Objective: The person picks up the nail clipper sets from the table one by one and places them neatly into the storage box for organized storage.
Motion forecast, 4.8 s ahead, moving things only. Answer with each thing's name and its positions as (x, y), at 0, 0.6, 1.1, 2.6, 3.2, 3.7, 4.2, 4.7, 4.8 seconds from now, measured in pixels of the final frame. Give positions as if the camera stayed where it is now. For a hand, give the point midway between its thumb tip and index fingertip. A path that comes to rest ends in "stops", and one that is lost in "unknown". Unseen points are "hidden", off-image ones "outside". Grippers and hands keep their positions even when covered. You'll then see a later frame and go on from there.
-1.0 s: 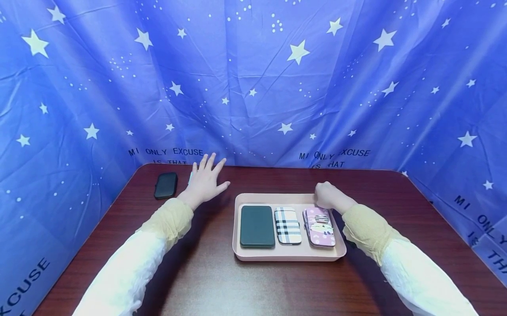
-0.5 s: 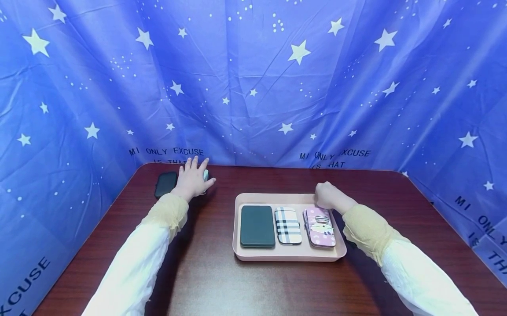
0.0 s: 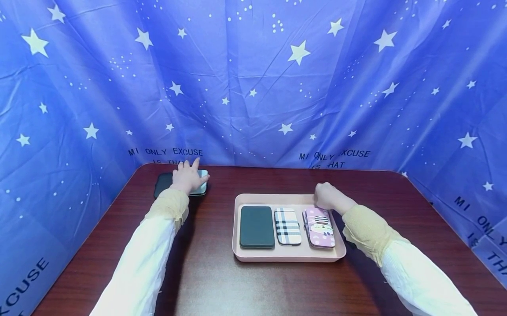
mint green nail clipper case: (200, 183) (200, 182) (199, 182) (200, 180) (200, 180) (203, 177) (205, 171) (215, 167) (217, 165)
left hand: (209, 166) (202, 171) (203, 178) (201, 179) (198, 178) (199, 176) (200, 169) (212, 166) (215, 165)

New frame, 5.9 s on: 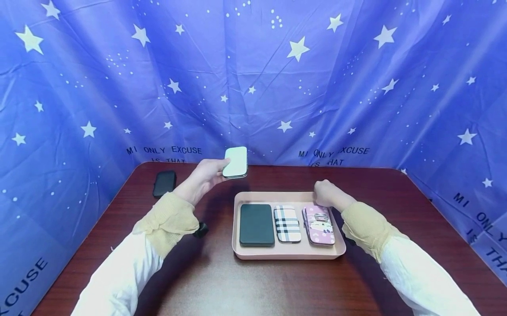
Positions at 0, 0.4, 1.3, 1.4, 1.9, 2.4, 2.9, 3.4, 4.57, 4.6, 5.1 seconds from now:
mint green nail clipper case: (235, 162) (247, 164) (278, 180) (281, 184) (289, 196) (288, 206) (292, 218) (291, 220) stops
left hand: (236, 162) (248, 164) (278, 180) (281, 183) (289, 196) (290, 205) (295, 216) (293, 218) stops

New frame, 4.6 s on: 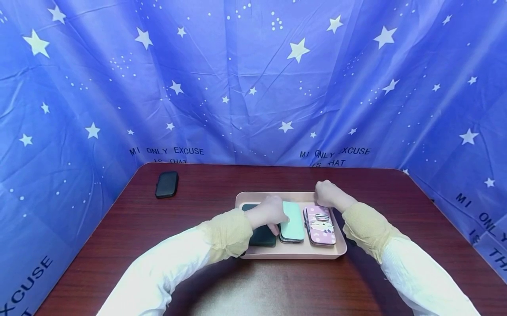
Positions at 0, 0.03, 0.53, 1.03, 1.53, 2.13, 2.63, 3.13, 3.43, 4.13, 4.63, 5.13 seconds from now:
left hand: (292, 219) (292, 219) (292, 220) (292, 221) (294, 216) (298, 180) (294, 168) (277, 166) unknown

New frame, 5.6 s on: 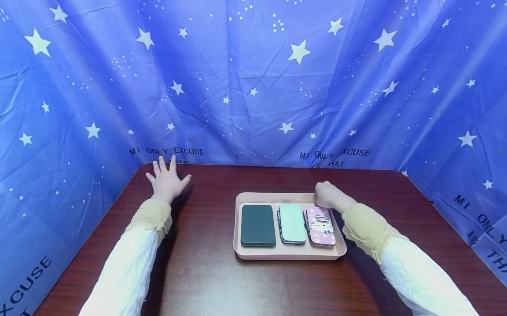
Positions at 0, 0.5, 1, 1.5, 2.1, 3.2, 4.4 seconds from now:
black nail clipper case: (167, 184) (167, 184) (169, 182) (171, 182) (169, 183) (168, 185) (183, 172)
left hand: (187, 165) (174, 173) (169, 182) (169, 182) (167, 181) (161, 181) (182, 171)

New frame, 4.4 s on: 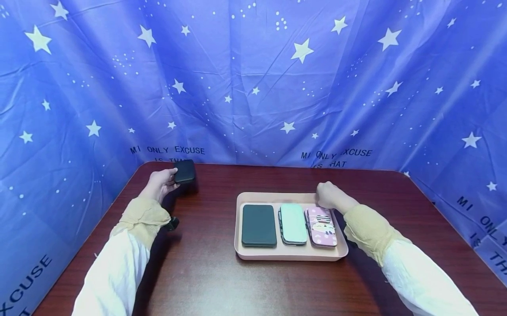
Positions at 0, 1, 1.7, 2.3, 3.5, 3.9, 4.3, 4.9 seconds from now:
black nail clipper case: (185, 172) (212, 169) (221, 171) (232, 177) (251, 206) (256, 212) (260, 217) (260, 219)
left hand: (183, 170) (211, 166) (220, 168) (232, 173) (251, 199) (256, 204) (261, 209) (261, 211)

